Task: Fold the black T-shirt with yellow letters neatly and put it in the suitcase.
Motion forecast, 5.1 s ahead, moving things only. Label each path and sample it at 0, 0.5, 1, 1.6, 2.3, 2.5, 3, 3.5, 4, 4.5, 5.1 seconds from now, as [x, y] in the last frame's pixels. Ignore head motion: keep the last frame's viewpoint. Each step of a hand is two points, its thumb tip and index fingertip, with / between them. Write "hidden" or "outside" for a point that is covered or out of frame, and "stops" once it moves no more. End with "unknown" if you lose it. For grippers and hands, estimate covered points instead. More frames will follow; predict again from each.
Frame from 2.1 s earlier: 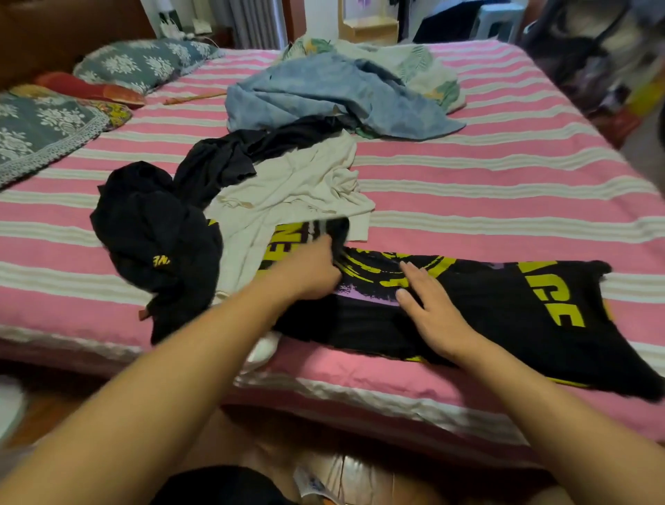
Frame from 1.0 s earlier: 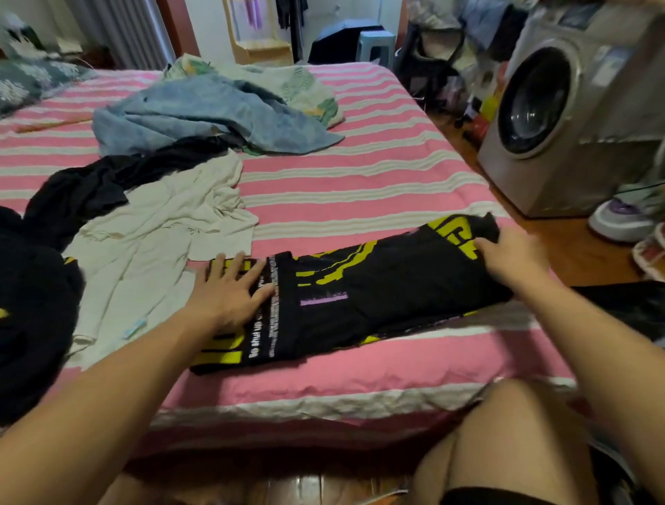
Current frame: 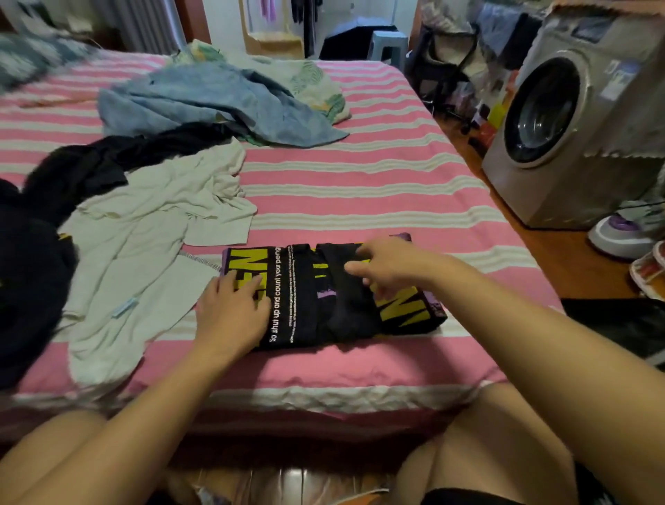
black T-shirt with yellow and purple graphic: [332, 295] [317, 294] [351, 288] [386, 284] [374, 289] [380, 287] [607, 312] outside outside outside hidden
left hand: [262, 295]/[255, 277] [235, 300]/[235, 278] [281, 243]/[280, 225] [363, 300]/[350, 270] [376, 267]/[368, 245] [364, 284]/[338, 262] [579, 320]/[590, 312] outside outside/[658, 502] [628, 481]/[652, 469] outside/[663, 383]
right hand: [347, 264]/[356, 266] [334, 278]/[335, 247] [364, 222]/[358, 233] [421, 277]/[420, 277] [382, 274]/[388, 248] [408, 269]/[425, 246] [654, 326]/[622, 314] outside outside outside outside

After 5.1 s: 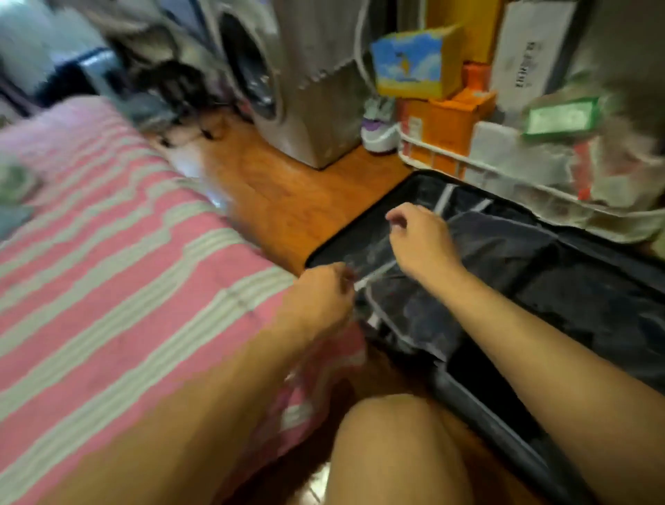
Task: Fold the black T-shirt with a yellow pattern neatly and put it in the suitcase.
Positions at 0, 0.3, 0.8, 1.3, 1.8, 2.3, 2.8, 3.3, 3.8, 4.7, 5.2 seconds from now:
left hand: [347, 284]/[354, 278] outside outside unknown
right hand: [398, 225]/[387, 217] outside outside outside outside outside outside unknown

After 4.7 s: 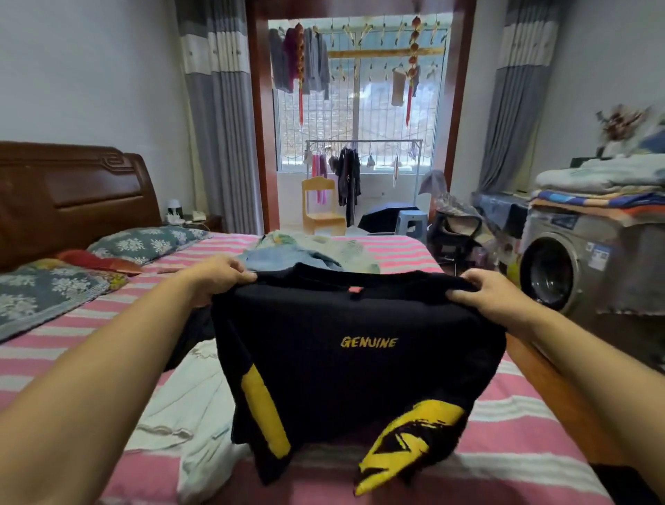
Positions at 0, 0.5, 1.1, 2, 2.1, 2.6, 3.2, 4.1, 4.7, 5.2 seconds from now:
black T-shirt with yellow GENUINE lettering: [353, 364] [366, 251] [367, 225] [372, 393] [373, 392] [371, 392] [369, 387] [371, 392] [372, 396] [377, 417]
left hand: [256, 279]/[248, 288] [202, 99]/[217, 103] [226, 28]/[228, 9] [323, 462]/[318, 439] [303, 503]/[299, 454] [231, 493]/[246, 467] [216, 476]/[218, 460] [214, 482]/[228, 468] [209, 474]/[222, 457] [223, 471]/[225, 462]
right hand: [441, 295]/[450, 293] [527, 137]/[513, 138] [560, 45]/[546, 49] [438, 420]/[441, 398] [449, 441]/[452, 418] [529, 485]/[515, 463] [575, 470]/[574, 469] [575, 503]/[569, 483] [567, 483]/[564, 471] outside

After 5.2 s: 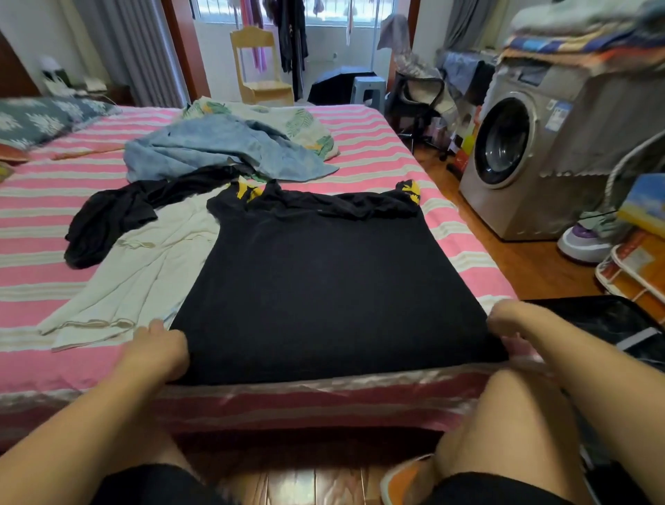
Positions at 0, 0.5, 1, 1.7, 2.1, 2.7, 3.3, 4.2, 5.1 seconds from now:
black T-shirt with yellow GENUINE lettering: [332, 283] [326, 264] [321, 233] [326, 232] [331, 233] [344, 216] [358, 211] [355, 207] [351, 209]
left hand: [172, 350]/[174, 343] [295, 219]/[288, 218] [278, 205]/[280, 185] [304, 194]/[299, 185] [304, 196]/[298, 187] [355, 184]/[365, 174] [369, 180]/[362, 184] [357, 179]/[356, 183] [388, 198]/[388, 188]
right hand: [492, 338]/[500, 339] [365, 220]/[358, 208] [345, 200]/[343, 197] [348, 168]/[355, 177] [380, 173]/[376, 170] [415, 188]/[398, 185] [457, 172]/[450, 184] [442, 183]/[441, 178] [436, 173]/[446, 180]

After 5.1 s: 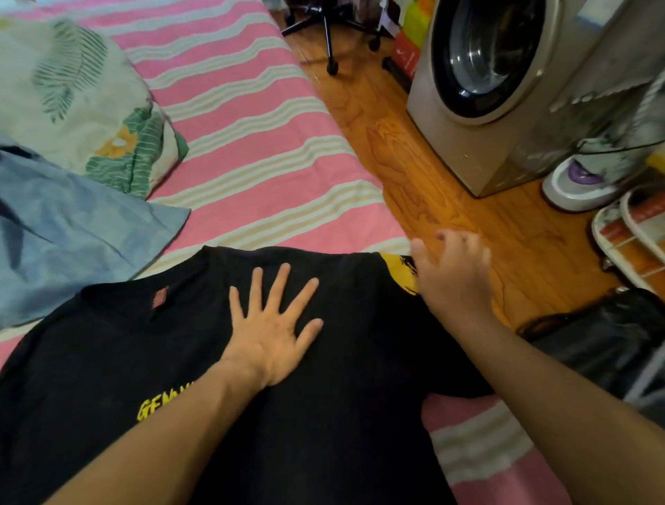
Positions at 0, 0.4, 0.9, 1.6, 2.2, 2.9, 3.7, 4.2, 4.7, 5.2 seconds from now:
black T-shirt with yellow GENUINE lettering: [234, 416] [227, 476] outside outside outside outside outside outside outside outside
left hand: [318, 317]/[311, 276] [361, 383]/[355, 327] outside [437, 438]/[430, 445] [404, 501]/[399, 459] outside/[173, 501] outside outside [173, 459]/[173, 436] outside
right hand: [416, 241]/[434, 237] [465, 346]/[470, 345] [492, 352]/[485, 350] [516, 364]/[534, 380] [489, 367]/[494, 360] outside outside outside outside outside

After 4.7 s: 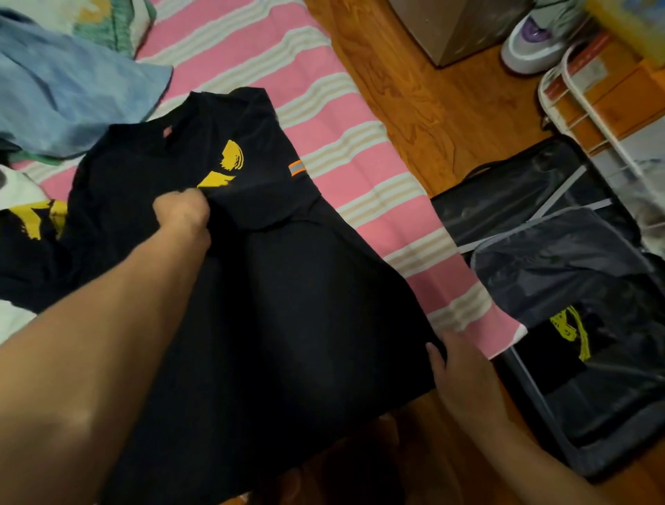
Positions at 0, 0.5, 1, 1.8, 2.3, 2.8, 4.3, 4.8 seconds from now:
black T-shirt with yellow GENUINE lettering: [239, 297] [190, 320] [181, 312] [175, 310] [179, 265] [164, 249] [158, 274] [164, 282]
left hand: [203, 194]/[199, 192] [64, 182]/[84, 183] [170, 370]/[180, 378] [196, 348]/[199, 365] [120, 214]/[116, 238] [111, 226]/[127, 242] [129, 268]/[126, 279] [90, 277]/[98, 287]
right hand: [431, 340]/[431, 346] [270, 451]/[292, 453] [319, 416]/[329, 413] [308, 311]/[304, 315] [168, 154]/[157, 141] [191, 114]/[178, 107] [178, 293]/[162, 269] [164, 303]/[154, 280]

